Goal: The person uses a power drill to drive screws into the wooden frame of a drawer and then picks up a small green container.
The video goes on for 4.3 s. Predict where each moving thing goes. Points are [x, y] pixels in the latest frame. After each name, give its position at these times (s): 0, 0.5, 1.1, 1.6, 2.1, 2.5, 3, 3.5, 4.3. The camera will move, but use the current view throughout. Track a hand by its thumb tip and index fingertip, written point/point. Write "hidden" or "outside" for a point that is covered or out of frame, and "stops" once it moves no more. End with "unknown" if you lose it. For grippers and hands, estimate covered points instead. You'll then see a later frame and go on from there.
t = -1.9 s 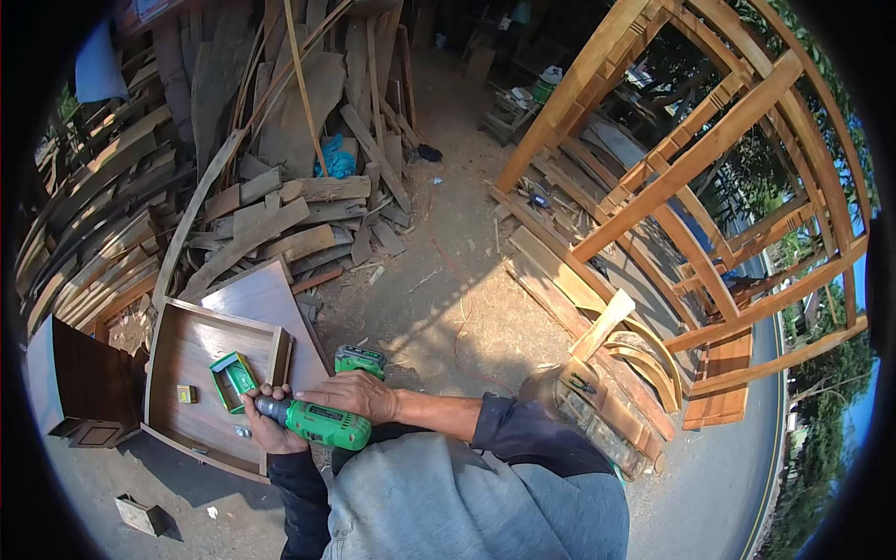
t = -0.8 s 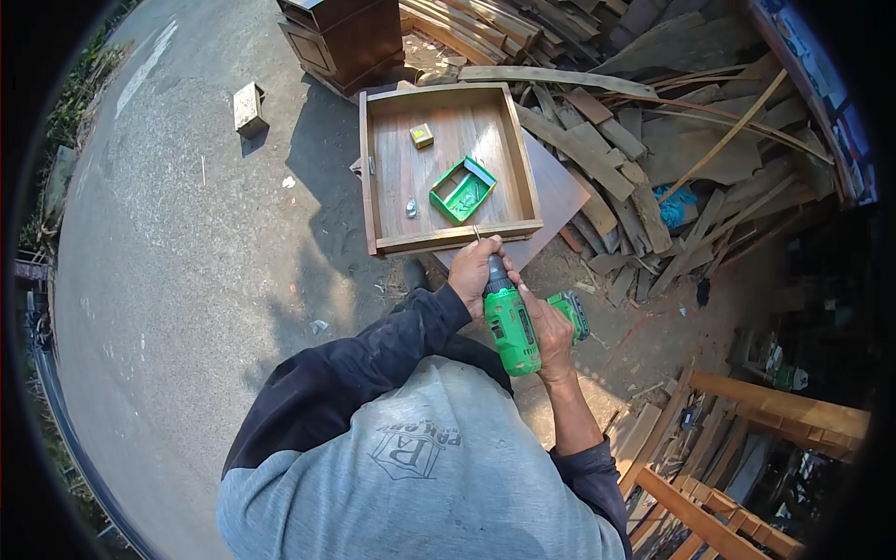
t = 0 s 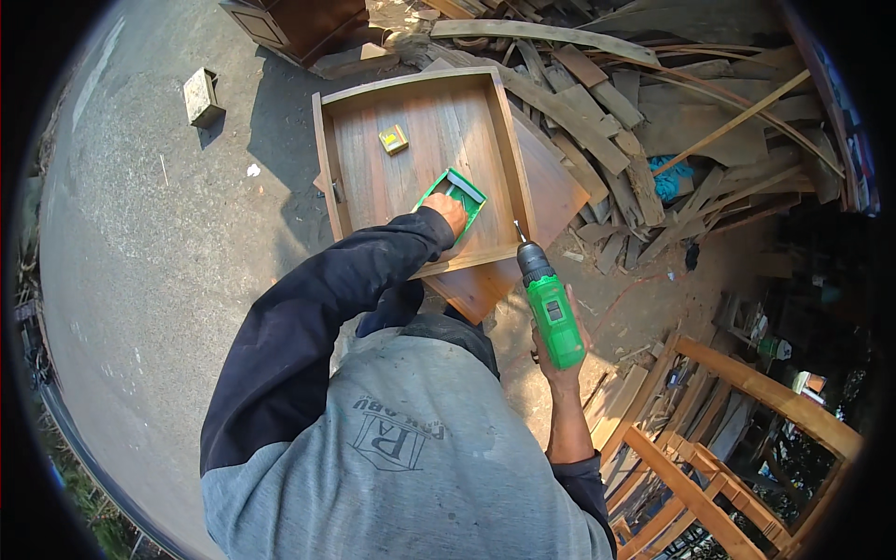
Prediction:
green cordless drill: [553, 316] [567, 306] [571, 261] [590, 270] [599, 288] [593, 291] [577, 291] [577, 287] [602, 280]
small brass screw: hidden hidden hidden [489, 208] [518, 218] [523, 225] [517, 215] [517, 210] [542, 192]
left hand: [453, 221]/[445, 223] [455, 202]/[448, 200] [480, 209]/[469, 209] [486, 209]/[490, 216] [514, 219]/[523, 216] [517, 214]/[522, 216] [513, 207]/[519, 211] [511, 198]/[521, 202] [491, 186]/[490, 171]
right hand: [532, 328]/[562, 292] [553, 319]/[580, 286] [552, 290]/[556, 257] [567, 298]/[570, 272] [573, 313]/[577, 286] [567, 315]/[571, 295] [554, 319]/[562, 300] [555, 316]/[561, 291] [580, 302]/[577, 276]

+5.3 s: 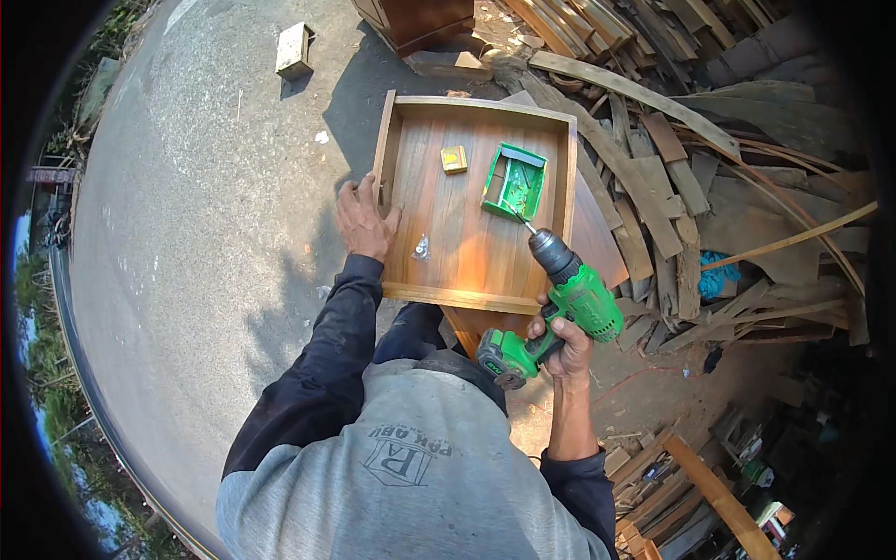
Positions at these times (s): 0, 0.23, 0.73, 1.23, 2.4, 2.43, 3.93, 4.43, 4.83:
green cordless drill: [582, 298] [538, 258] [503, 238] [493, 214] [488, 207] [487, 208] [477, 205] stops
small brass screw: [519, 216] [441, 191] [409, 191] [393, 182] stops
right hand: [555, 323]/[555, 290] [520, 286]/[515, 258] [487, 261]/[477, 244] [483, 236]/[473, 235] [479, 225]/[467, 223] [479, 225]/[466, 223] [467, 225]/[457, 223] stops

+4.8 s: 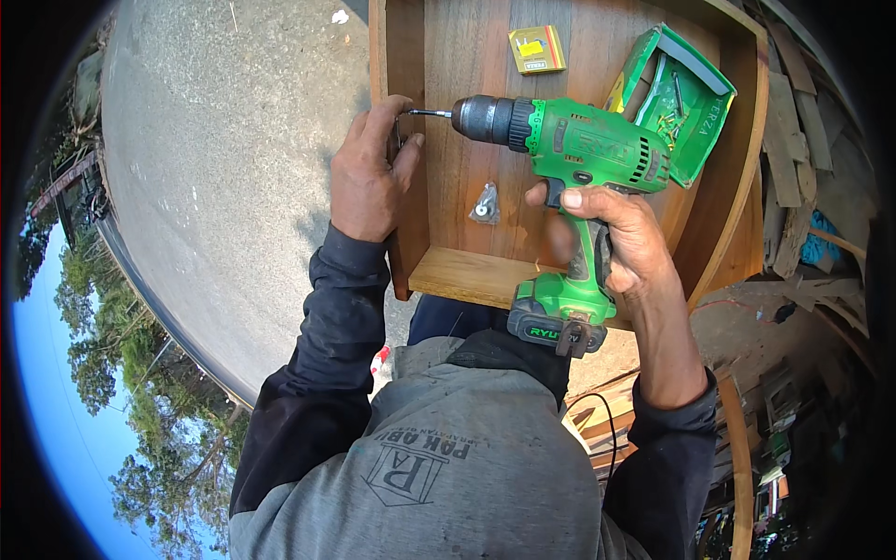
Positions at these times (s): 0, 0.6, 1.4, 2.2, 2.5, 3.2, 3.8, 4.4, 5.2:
green cordless drill: [588, 147] [590, 146] [587, 146] [588, 144] [586, 144] [584, 143] [588, 142] [635, 153] [692, 328]
left hand: [411, 140]/[403, 103] [410, 141]/[400, 105] [410, 139]/[399, 104] [412, 136]/[403, 102] [412, 136]/[402, 101] [413, 137]/[404, 102] [413, 135]/[403, 100] [425, 140]/[388, 73] [438, 134]/[421, 85]
right hand: [570, 195]/[551, 177] [569, 194]/[554, 180] [566, 193]/[551, 193] [567, 193]/[550, 190] [564, 193]/[548, 189] [563, 194]/[544, 186] [569, 190]/[544, 170] [615, 210]/[589, 172] [665, 368]/[661, 320]

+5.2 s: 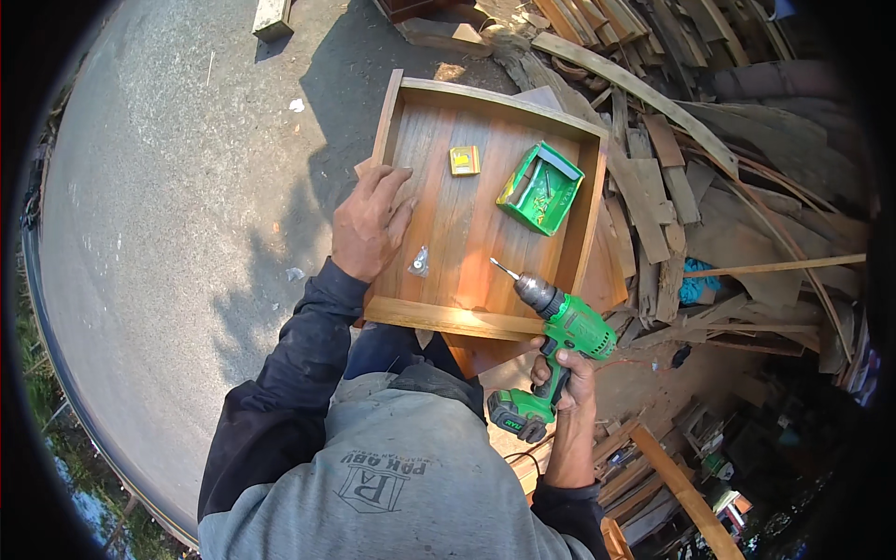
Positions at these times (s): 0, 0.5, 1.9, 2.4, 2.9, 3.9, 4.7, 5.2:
green cordless drill: [574, 325] [588, 367] [559, 299] [520, 283] [510, 274] [490, 236] stops
small brass screw: hidden hidden [461, 204] [429, 233] [417, 229] [388, 211] stops
left hand: [411, 202]/[411, 171] [546, 199]/[538, 199] [471, 207]/[470, 209] [412, 218]/[418, 225] [403, 217]/[411, 223] [384, 213]/[391, 209] [366, 227]/[346, 211] [380, 210]/[364, 200]
right hand: [562, 354]/[551, 328] [573, 393]/[560, 371] [560, 326]/[541, 306] [508, 307]/[493, 289] [498, 294]/[481, 279] [482, 256]/[467, 250] [479, 256]/[466, 249] [475, 264]/[462, 255]

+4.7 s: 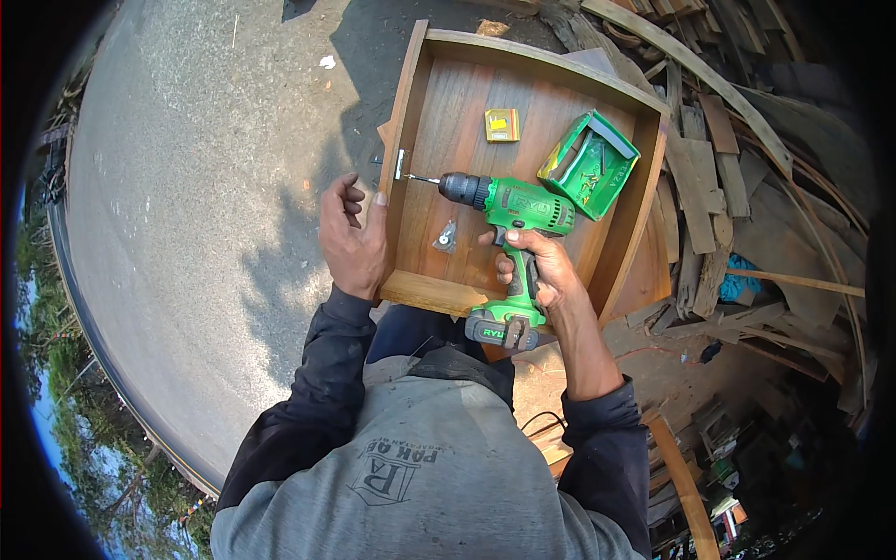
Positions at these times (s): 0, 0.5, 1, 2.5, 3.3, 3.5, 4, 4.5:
left hand: [381, 198]/[360, 179] [401, 177]/[382, 166] [398, 180]/[382, 171] [399, 177]/[379, 165] [393, 153]/[390, 170] [394, 161]/[386, 167] [391, 172]/[383, 163] [403, 152]/[392, 167]

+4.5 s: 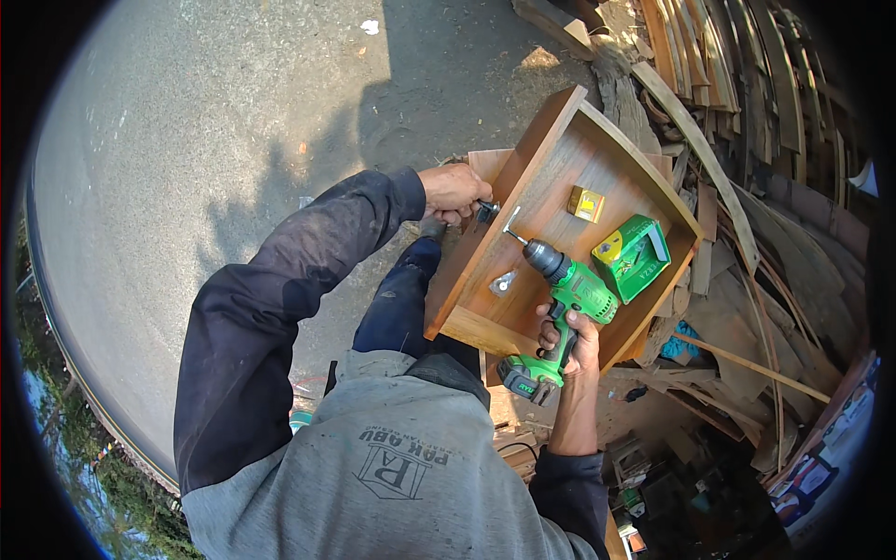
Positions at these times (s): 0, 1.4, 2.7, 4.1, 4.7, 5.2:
green cordless drill: [581, 293] [599, 328] [510, 444] [505, 422] [501, 437] [497, 448]
small green screw box: [631, 258] [631, 258] [631, 258] [566, 234] [573, 221] [575, 235]
left hand: [492, 192]/[479, 204] [505, 267]/[517, 253] [573, 230]/[571, 215] [571, 230]/[566, 223] [583, 218]/[583, 209] [586, 219]/[583, 210]
right hand: [571, 314]/[556, 294] [590, 352]/[570, 332] [493, 456]/[492, 431] [486, 428]/[491, 405] [481, 442]/[486, 422] [478, 452]/[481, 432]

